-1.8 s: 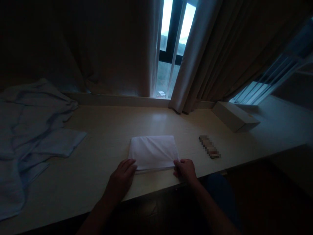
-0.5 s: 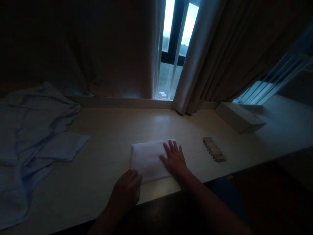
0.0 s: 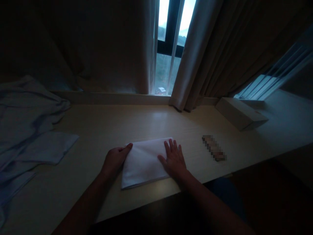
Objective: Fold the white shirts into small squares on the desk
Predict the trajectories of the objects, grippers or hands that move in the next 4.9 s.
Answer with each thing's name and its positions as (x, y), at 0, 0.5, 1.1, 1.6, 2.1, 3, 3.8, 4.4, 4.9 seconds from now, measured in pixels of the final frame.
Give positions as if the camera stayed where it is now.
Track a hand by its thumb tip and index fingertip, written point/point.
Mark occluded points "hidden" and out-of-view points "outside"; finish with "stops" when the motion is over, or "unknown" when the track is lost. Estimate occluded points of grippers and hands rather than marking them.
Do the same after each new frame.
right hand: (160, 157)/(166, 142) (160, 157)/(166, 142) (160, 157)/(166, 143) (125, 155)/(124, 147) (130, 147)/(133, 141) (121, 148)/(131, 139) (157, 152)/(162, 139) (158, 152)/(164, 139) (166, 197)/(167, 164)

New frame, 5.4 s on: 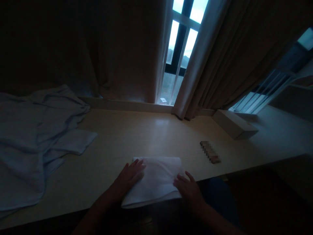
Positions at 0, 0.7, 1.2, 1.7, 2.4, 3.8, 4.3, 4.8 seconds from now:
folded white shirt: (156, 180) (160, 175) (155, 166) (156, 163) (160, 164) (163, 152) (153, 156) (157, 157)
left hand: (142, 175)/(146, 166) (144, 165)/(144, 157) (140, 152)/(138, 157) (143, 151)/(138, 158) (151, 162)/(149, 153) (143, 161)/(145, 152) (157, 172)/(152, 155) (156, 173)/(153, 155)
right hand: (181, 192)/(173, 186) (178, 161)/(179, 162) (153, 162)/(155, 149) (159, 159)/(160, 149) (162, 159)/(165, 148) (170, 157)/(174, 151) (169, 156)/(172, 147) (172, 161)/(171, 159)

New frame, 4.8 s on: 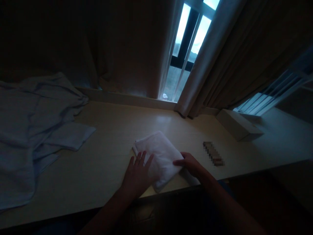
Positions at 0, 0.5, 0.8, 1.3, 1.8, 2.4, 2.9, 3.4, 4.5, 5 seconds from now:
folded white shirt: (158, 157) (180, 129) (167, 148) (163, 156) (162, 155) (158, 159) (143, 161) (143, 161) (162, 174) (161, 152)
left hand: (157, 175)/(154, 156) (151, 162)/(149, 153) (140, 150)/(143, 152) (158, 172)/(155, 157) (163, 184)/(164, 166) (142, 164)/(138, 160) unknown
right hand: (175, 163)/(173, 161) (191, 135)/(189, 130) (158, 168)/(155, 163) (177, 167)/(178, 159) (180, 166)/(179, 162) (182, 166)/(183, 156) (177, 168)/(182, 160) (174, 167)/(173, 168) (206, 189)/(201, 182) (193, 135)/(193, 137)

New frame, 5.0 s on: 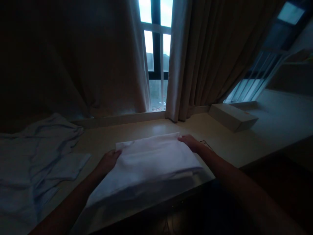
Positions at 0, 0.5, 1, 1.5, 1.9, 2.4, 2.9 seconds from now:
folded white shirt: (149, 164) (150, 165) (151, 163) (155, 164) (159, 165) (151, 165) (149, 165)
right hand: (178, 140)/(178, 142) (176, 155)/(180, 148) (185, 162)/(187, 162) (187, 163)/(189, 158) (188, 165)/(187, 159) (184, 164)/(188, 165) (185, 160)/(186, 162)

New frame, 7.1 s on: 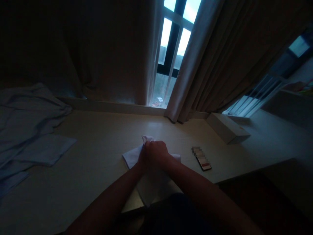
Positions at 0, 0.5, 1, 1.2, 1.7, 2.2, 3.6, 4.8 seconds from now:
right hand: (149, 147)/(150, 147) (130, 160)/(129, 160) (158, 161)/(157, 156) (162, 170)/(159, 164) (147, 194)/(139, 184) (156, 181)/(160, 165) (162, 177)/(158, 171) (159, 174)/(160, 162)

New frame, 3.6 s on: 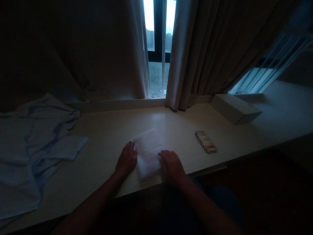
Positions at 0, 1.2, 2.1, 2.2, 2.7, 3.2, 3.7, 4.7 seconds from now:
left hand: (136, 151)/(136, 143) (138, 150)/(135, 143) (141, 151)/(135, 143) (141, 152)/(136, 143) (137, 153)/(137, 143) (131, 137)/(131, 138) (131, 140)/(128, 140) (153, 180)/(146, 155)
right hand: (163, 161)/(160, 156) (162, 159)/(162, 149) (141, 166)/(146, 148) (142, 162)/(146, 146) (145, 144)/(146, 135) (145, 144)/(146, 135) (144, 145)/(145, 136) (143, 146)/(143, 137)

